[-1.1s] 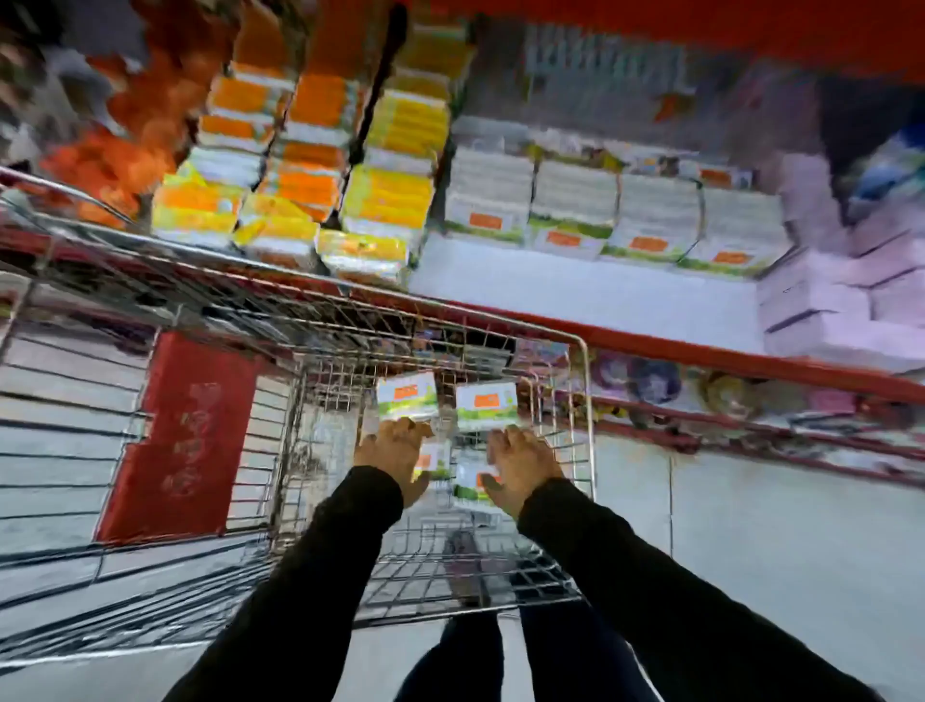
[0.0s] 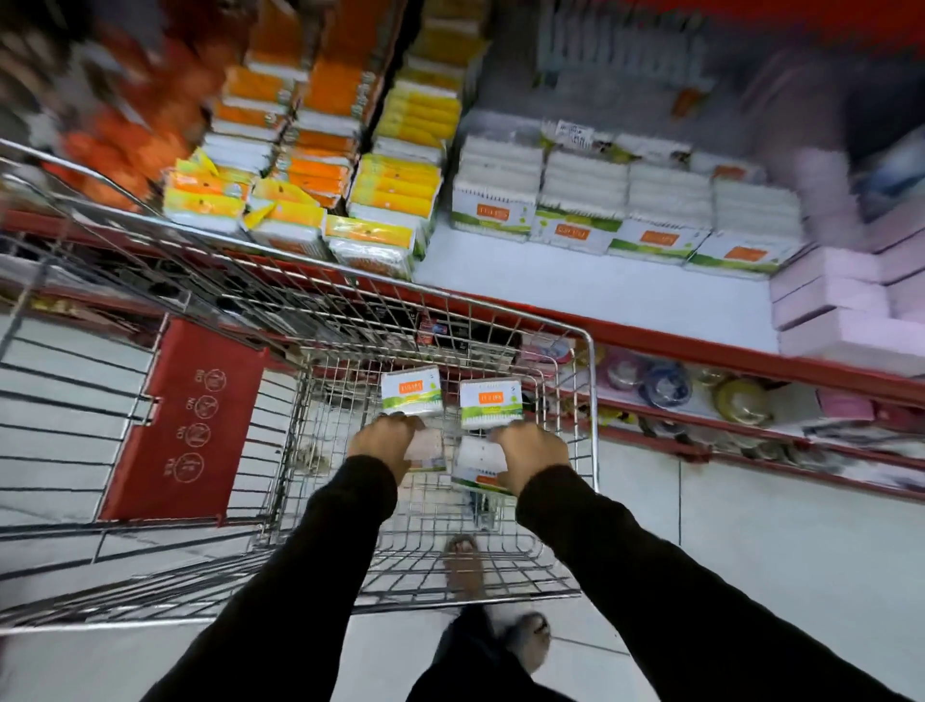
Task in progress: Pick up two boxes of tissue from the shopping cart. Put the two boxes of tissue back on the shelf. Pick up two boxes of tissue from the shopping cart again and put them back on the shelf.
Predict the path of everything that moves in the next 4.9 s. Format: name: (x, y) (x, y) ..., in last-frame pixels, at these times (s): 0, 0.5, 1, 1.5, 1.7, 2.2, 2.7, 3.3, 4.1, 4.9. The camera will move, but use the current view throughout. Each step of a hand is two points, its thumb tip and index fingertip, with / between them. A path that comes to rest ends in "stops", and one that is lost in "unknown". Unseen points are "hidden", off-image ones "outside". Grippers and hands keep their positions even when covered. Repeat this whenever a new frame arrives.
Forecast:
white and green tissue box: (419, 447) (466, 304) (512, 250) (498, 249) stops
white and green tissue box: (484, 463) (585, 337) (588, 265) (598, 266) stops
white and green tissue box: (410, 391) (410, 391) (410, 391) (410, 391) (421, 386) (420, 402) (425, 401) (628, 322) (678, 299) (676, 278)
white and green tissue box: (490, 402) (490, 402) (490, 402) (490, 402) (485, 399) (483, 424) (492, 413) (741, 332) (753, 307) (751, 294)
left hand: (404, 456)/(419, 423) (441, 303)/(469, 255) (495, 235)/(519, 212) (462, 365)/(457, 347) (430, 406)/(412, 366) (420, 417)/(410, 371) (425, 408)/(419, 383) (644, 319)/(650, 275) (677, 286)/(695, 261) (692, 259)/(682, 273)
right hand: (505, 464)/(495, 447) (621, 345)/(599, 290) (625, 271)/(604, 233) (505, 375)/(502, 355) (492, 400)/(500, 373) (496, 426)/(493, 383) (522, 407)/(509, 390) (815, 334)/(782, 279) (802, 294)/(786, 271) (807, 288)/(769, 301)

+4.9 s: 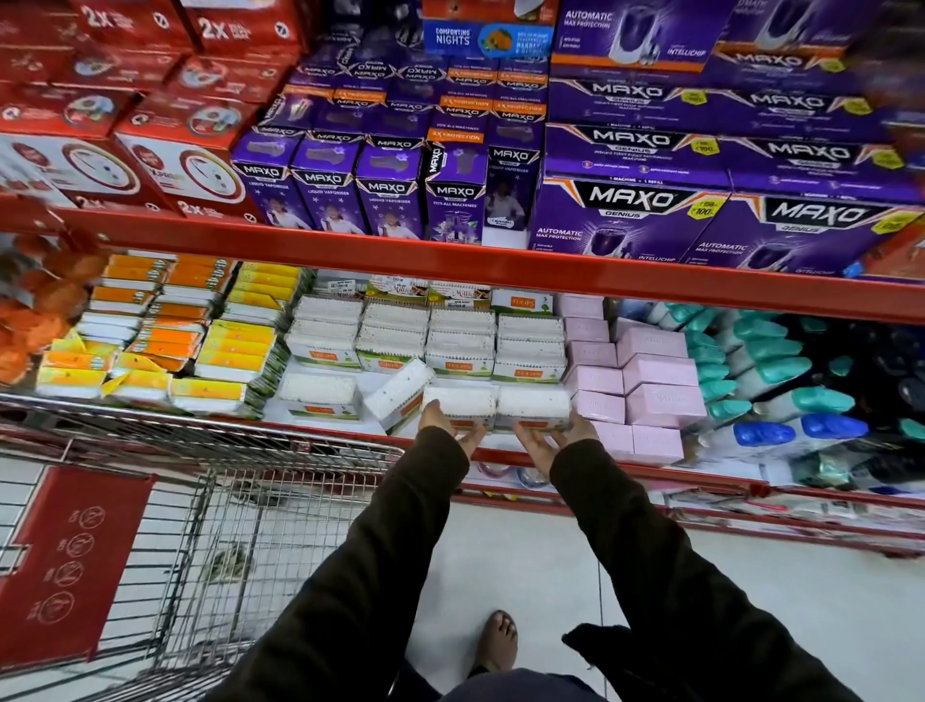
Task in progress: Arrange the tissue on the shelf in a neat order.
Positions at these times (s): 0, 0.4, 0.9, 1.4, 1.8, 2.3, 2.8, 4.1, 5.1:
white and green tissue box: (319, 394) (319, 394) (319, 394) (319, 394) (319, 394) (308, 386) (313, 380) (319, 363) (319, 363)
white and green tissue box: (399, 394) (399, 394) (394, 387) (389, 379) (389, 371) stops
white and green tissue box: (460, 404) (463, 389) (463, 379) stops
white and green tissue box: (532, 407) (535, 391) (535, 385) (538, 384) (538, 384) (534, 385) stops
left hand: (450, 398)/(457, 403) (450, 368)/(458, 393) (384, 384)/(406, 395) (370, 369)/(382, 381) (374, 345)/(390, 364) (331, 376)/(345, 406) (281, 355)/(308, 354) (360, 356)/(347, 315) (433, 358)/(417, 316)
right hand: (555, 407)/(543, 413) (556, 390)/(537, 393) (526, 382)/(502, 405) (490, 381)/(481, 392) (479, 380)/(479, 389) (537, 378)/(532, 383) (504, 367)/(486, 384) (390, 363)/(416, 328) (476, 365)/(504, 325)

